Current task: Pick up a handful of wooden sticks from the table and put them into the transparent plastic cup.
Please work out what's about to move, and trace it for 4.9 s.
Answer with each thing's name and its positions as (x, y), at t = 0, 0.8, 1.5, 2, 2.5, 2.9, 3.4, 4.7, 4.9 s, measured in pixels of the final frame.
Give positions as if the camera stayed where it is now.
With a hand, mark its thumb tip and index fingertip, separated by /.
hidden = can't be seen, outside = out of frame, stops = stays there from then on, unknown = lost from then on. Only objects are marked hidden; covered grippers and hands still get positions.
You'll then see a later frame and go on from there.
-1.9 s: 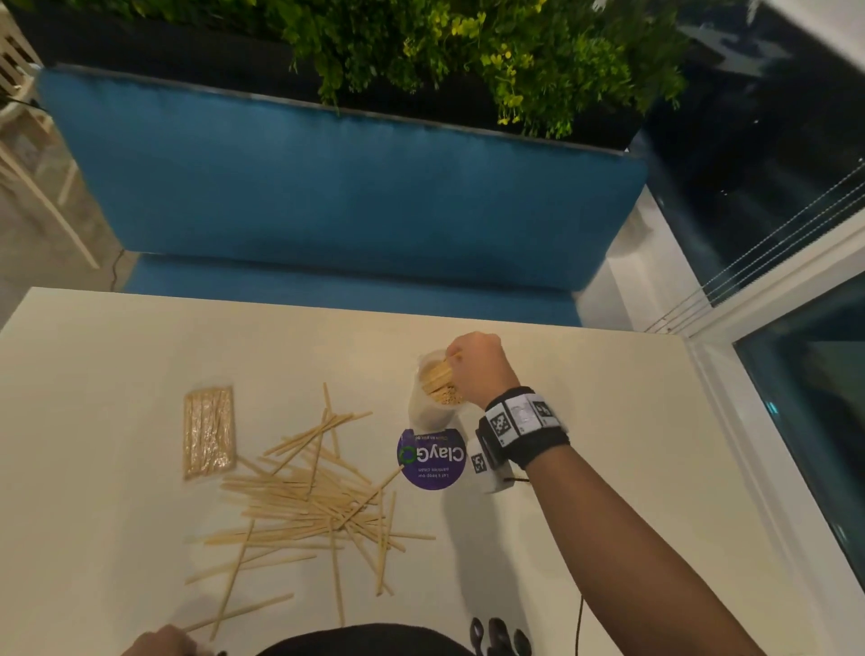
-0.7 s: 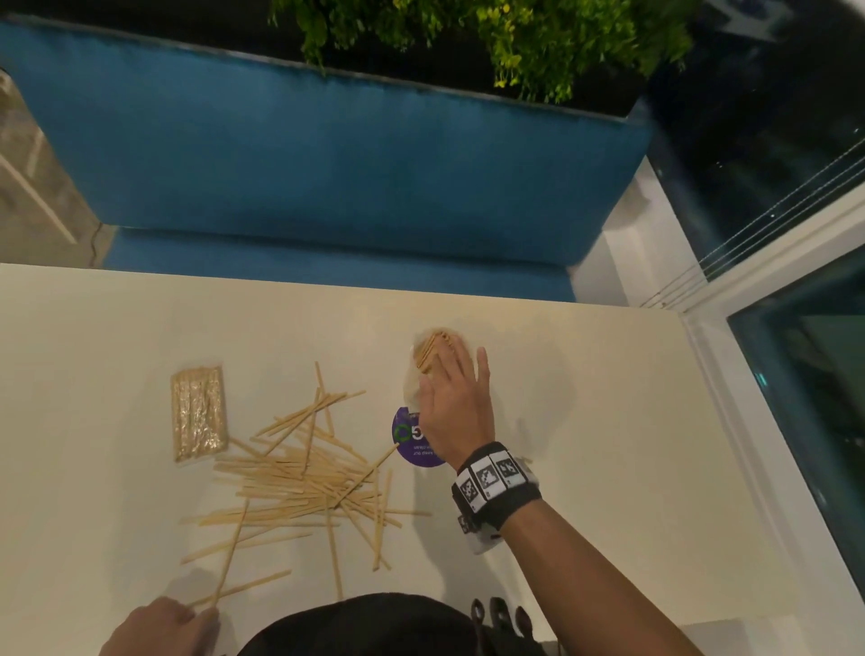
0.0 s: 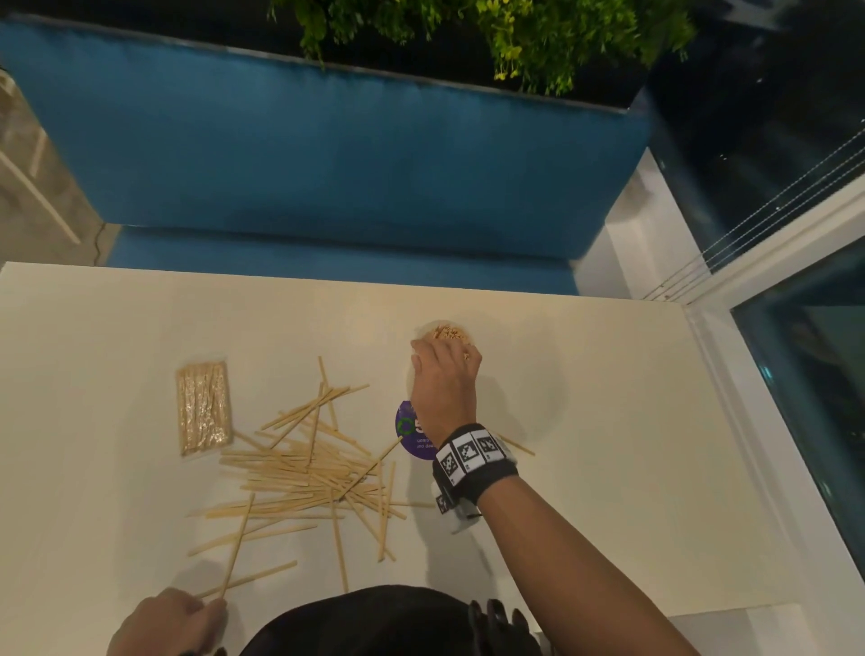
large bunch of wooden sticks: (305, 475) (305, 475) (305, 475) (305, 475) (291, 467) (286, 473) (287, 479) (286, 485) (287, 488)
left hand: (224, 597)/(213, 632) (217, 609)/(201, 649) (220, 648)/outside (252, 546)/(234, 561) (245, 542)/(230, 539) (250, 528)/(242, 523) (265, 507)/(257, 504) (274, 539)/(257, 509) (272, 513)/(255, 509)
right hand: (417, 358)/(413, 348) (428, 361)/(440, 330) (387, 493)/(424, 466) (384, 487)/(380, 484) (331, 463)/(331, 446) (325, 432)/(304, 408) (308, 511)/(304, 449) (308, 527)/(315, 470) (327, 511)/(315, 482)

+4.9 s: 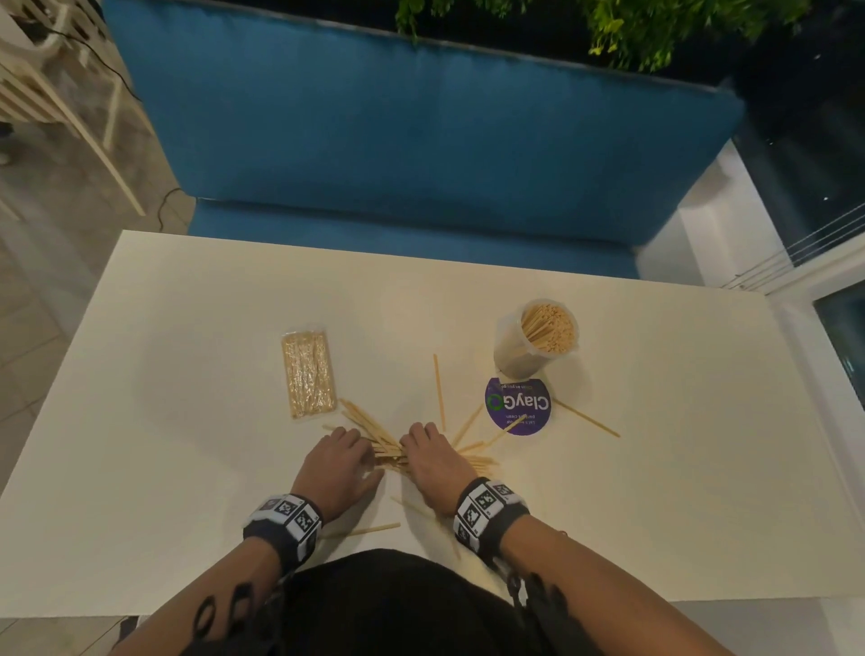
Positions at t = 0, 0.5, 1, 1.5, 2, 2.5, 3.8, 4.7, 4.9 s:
large bunch of wooden sticks: (392, 453) (402, 459) (403, 438) (416, 420) (415, 371) (399, 394) (413, 421) (434, 355) (446, 348)
left hand: (381, 475)/(364, 471) (369, 467)/(362, 463) (355, 458)/(366, 422) (357, 418)/(369, 409) (402, 400)/(404, 391) (398, 412)/(405, 410) (373, 407)/(384, 405) (447, 421)/(449, 412) (440, 408)/(441, 405)
right hand: (426, 477)/(413, 449) (397, 461)/(400, 453) (431, 441)/(420, 429) (456, 431)/(434, 419) (434, 390)/(426, 388) (424, 417)/(412, 400) (413, 416)/(414, 415) (416, 333)/(435, 369) (428, 324)/(441, 363)

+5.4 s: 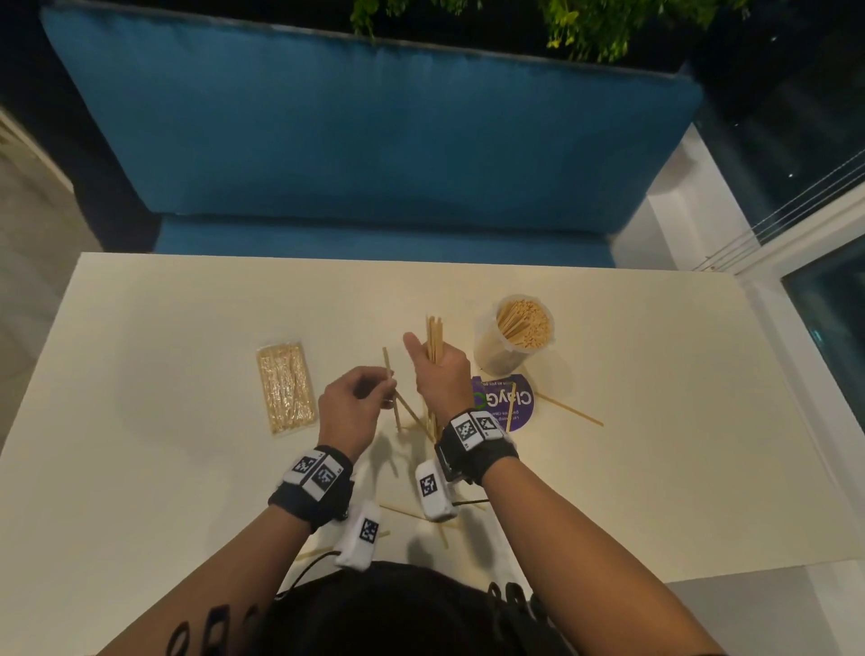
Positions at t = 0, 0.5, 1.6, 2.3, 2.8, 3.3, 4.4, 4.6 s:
large bunch of wooden sticks: (435, 360) (413, 374) (430, 367) (423, 356) (411, 370) (413, 372) (378, 406) (385, 410)
left hand: (390, 381)/(389, 378) (364, 364)/(358, 352) (404, 402)/(431, 417) (417, 392)/(438, 387) (423, 363)/(430, 397) (400, 397)/(400, 404) (368, 392)/(368, 405) (369, 395)/(372, 407)
right hand: (409, 334)/(419, 370) (388, 380)/(403, 402) (420, 311)/(418, 346) (388, 324)/(411, 352) (373, 351)/(379, 378) (391, 343)/(432, 318) (408, 413)/(392, 392) (415, 397)/(401, 395)

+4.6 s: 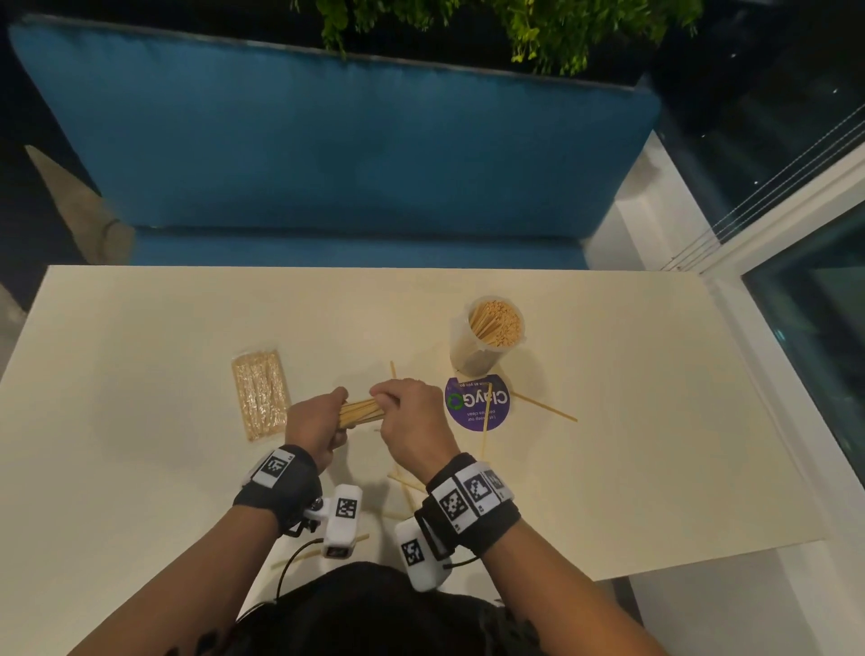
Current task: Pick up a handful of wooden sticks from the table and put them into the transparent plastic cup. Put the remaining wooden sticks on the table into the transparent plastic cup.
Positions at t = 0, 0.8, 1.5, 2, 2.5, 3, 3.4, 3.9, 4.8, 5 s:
large bunch of wooden sticks: (361, 411) (519, 319) (483, 317) (481, 319) (494, 322) hidden hidden hidden hidden hidden
small bunch of wooden sticks: hidden (436, 481) (436, 481) (436, 481) (436, 481) (436, 481) (429, 481) (383, 458) (420, 478) (415, 475)
left hand: (345, 398)/(348, 409) (517, 363)/(482, 315) (503, 339)/(487, 314) (494, 337)/(486, 313) (507, 364)/(479, 319) (396, 519)/(386, 494) (382, 527)/(378, 523) (373, 508)/(369, 496) (395, 494)/(389, 475) (396, 487)/(389, 479)
right hand: (388, 396)/(375, 395) (559, 305)/(546, 302) (499, 329)/(494, 297) (494, 332)/(498, 301) (545, 342)/(537, 317) (534, 422)/(528, 423) (453, 434)/(447, 432) (383, 410)/(387, 396) (449, 486)/(450, 478) (429, 479)/(430, 475)

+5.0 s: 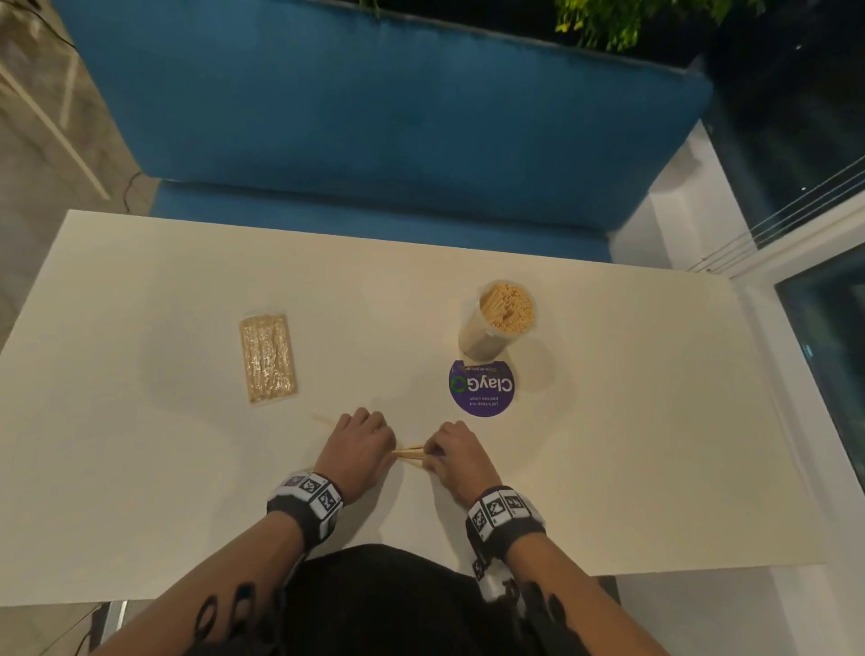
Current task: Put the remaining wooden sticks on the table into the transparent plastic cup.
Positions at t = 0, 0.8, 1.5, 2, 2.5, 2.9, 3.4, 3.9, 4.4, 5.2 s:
small bunch of wooden sticks: (409, 453) (417, 449) (373, 439) (385, 426) (380, 408) (352, 360) (387, 347) (398, 360) (519, 297) (514, 284)
left hand: (391, 462)/(385, 454) (394, 454)/(389, 450) (298, 472)/(297, 468) (312, 447)/(317, 438) (374, 413)/(376, 404) (359, 347)/(371, 352) (409, 334)/(399, 371) (391, 371)/(386, 395) (469, 356)/(448, 339) (506, 332)/(492, 293)
right hand: (424, 458)/(426, 454) (456, 449)/(449, 439) (410, 446)/(409, 444) (412, 438)/(415, 437) (381, 413)/(383, 414) (398, 379)/(401, 380) (421, 362)/(382, 358) (395, 355)/(387, 352) (545, 289)/(538, 285) (504, 313)/(512, 282)

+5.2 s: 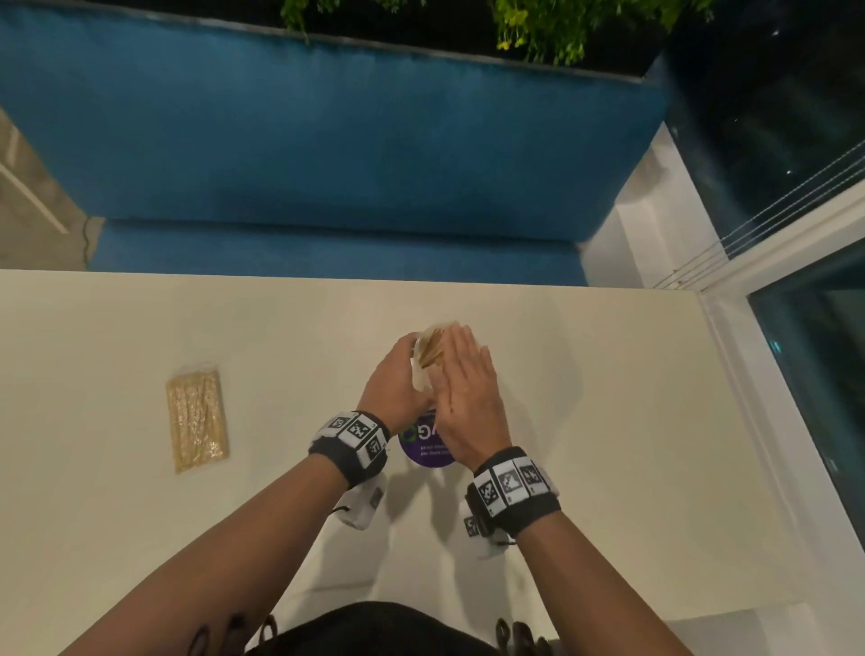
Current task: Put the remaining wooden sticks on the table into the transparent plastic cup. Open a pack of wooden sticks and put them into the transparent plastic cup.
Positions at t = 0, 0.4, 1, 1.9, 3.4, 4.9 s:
plastic pack of wooden sticks: (197, 419) (197, 419) (197, 419) (197, 419) (347, 508) (392, 454)
right hand: (438, 368)/(448, 330) (416, 373)/(426, 337) (435, 386)/(451, 347) unknown

